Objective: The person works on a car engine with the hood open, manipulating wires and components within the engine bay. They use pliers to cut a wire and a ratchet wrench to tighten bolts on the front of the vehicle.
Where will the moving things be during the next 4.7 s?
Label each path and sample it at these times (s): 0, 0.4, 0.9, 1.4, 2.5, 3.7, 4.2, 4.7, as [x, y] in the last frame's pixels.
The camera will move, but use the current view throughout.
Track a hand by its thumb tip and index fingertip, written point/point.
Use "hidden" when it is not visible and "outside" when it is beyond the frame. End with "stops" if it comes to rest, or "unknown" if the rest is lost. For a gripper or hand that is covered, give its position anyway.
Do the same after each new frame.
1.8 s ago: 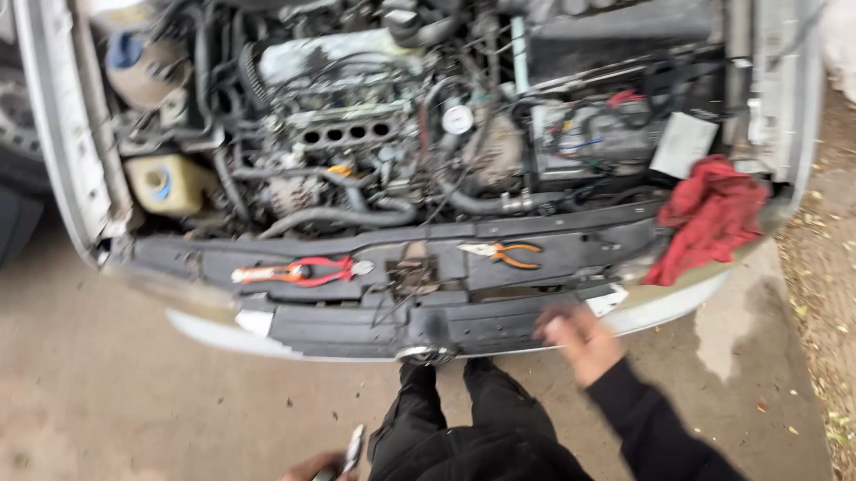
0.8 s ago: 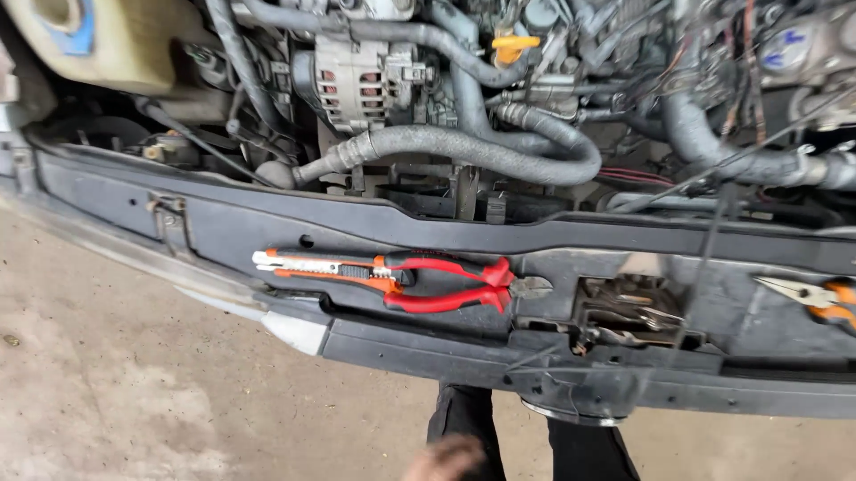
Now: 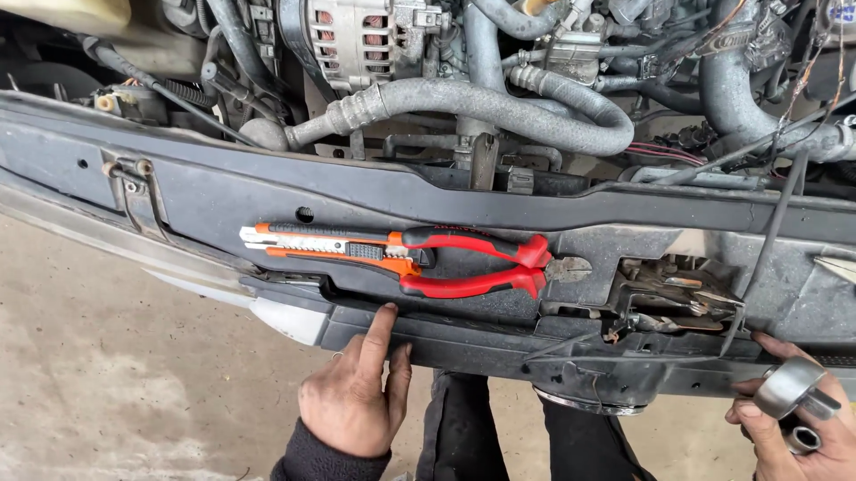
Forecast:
ratchet wrench with orange and black handle: [782, 421] [761, 401] [791, 440] outside [271, 415] hidden hidden [282, 300]
orange utility knife: [334, 247] [334, 247] [334, 247] [334, 247] [334, 247] outside outside outside
chrome socket: [802, 438] [787, 422] [830, 472] outside hidden hidden hidden [214, 252]
left hand: [404, 350]/[386, 302] [512, 389]/[498, 355] [549, 398]/[530, 360] outside outside/[273, 473] unknown
right hand: [740, 395]/[751, 386] [730, 387]/[734, 372] [773, 432]/[760, 411] outside/[702, 471] [359, 363]/[377, 290] outside outside [83, 287]/[130, 232]

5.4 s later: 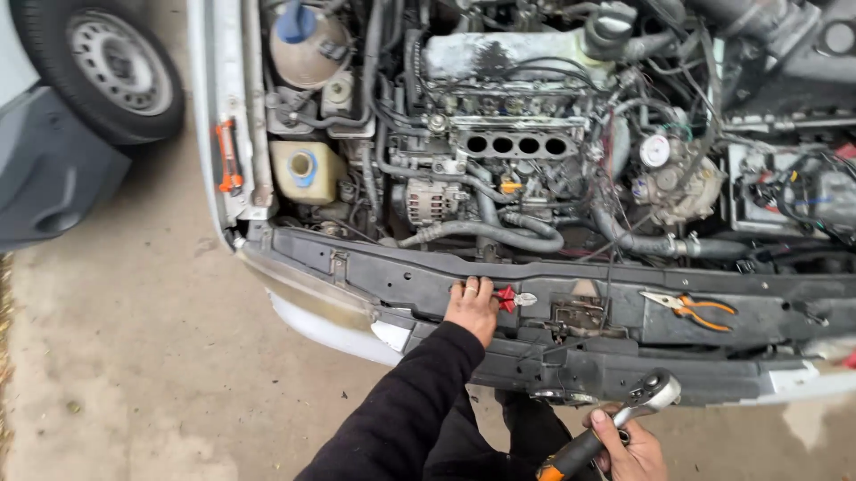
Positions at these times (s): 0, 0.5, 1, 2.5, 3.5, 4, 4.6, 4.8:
ratchet wrench with orange and black handle: [609, 428] [547, 408] [463, 395] [459, 281] [444, 279] [444, 279] [444, 279] [433, 273]
red-handled cutting pliers: [500, 299] [269, 264] [257, 236] [261, 229] stops
chrome socket: [623, 436] [565, 414] [489, 394] [554, 287] [507, 279] stops
chrome socket extension piece: hidden hidden hidden hidden hidden [635, 376] [627, 377] [571, 347]
left hand: [493, 310]/[488, 298] [288, 273]/[273, 274] [302, 274]/[281, 265] [457, 284]/[467, 271] [349, 264]/[337, 251] [335, 259]/[329, 249] [343, 255]/[342, 241] [396, 280]/[409, 262]
right hand: [595, 413]/[587, 421] [524, 403]/[525, 409] [438, 378]/[441, 387] [537, 288]/[550, 276] [551, 301]/[570, 274] [626, 375]/[648, 361] [615, 375]/[631, 364] [552, 341]/[570, 322]

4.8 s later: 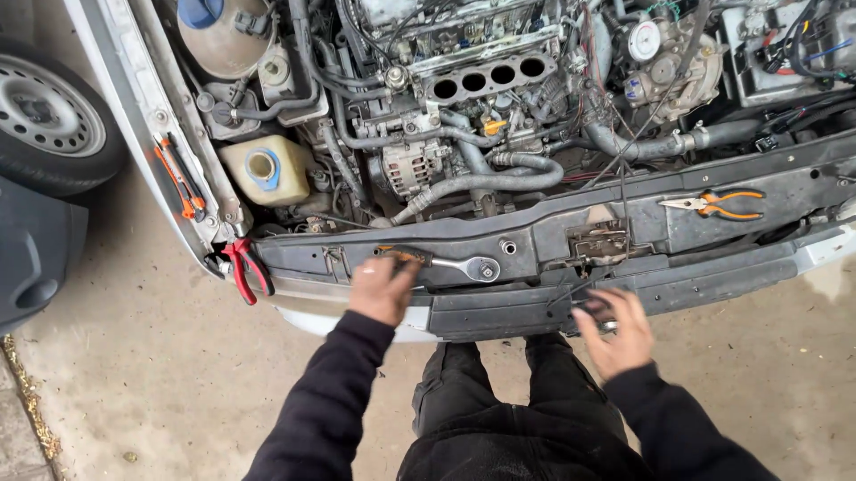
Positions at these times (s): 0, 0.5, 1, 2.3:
ratchet wrench with orange and black handle: [437, 262] [443, 318] [393, 300] [422, 276]
chrome socket extension piece: [598, 315] [504, 233] [518, 326] [494, 255]
left hand: [402, 283]/[411, 262] [448, 326]/[452, 306] [400, 306]/[360, 269] [419, 257]/[426, 231]
right hand: [577, 313]/[592, 290] [495, 241]/[502, 224] [525, 303]/[518, 296] [482, 255]/[494, 237]

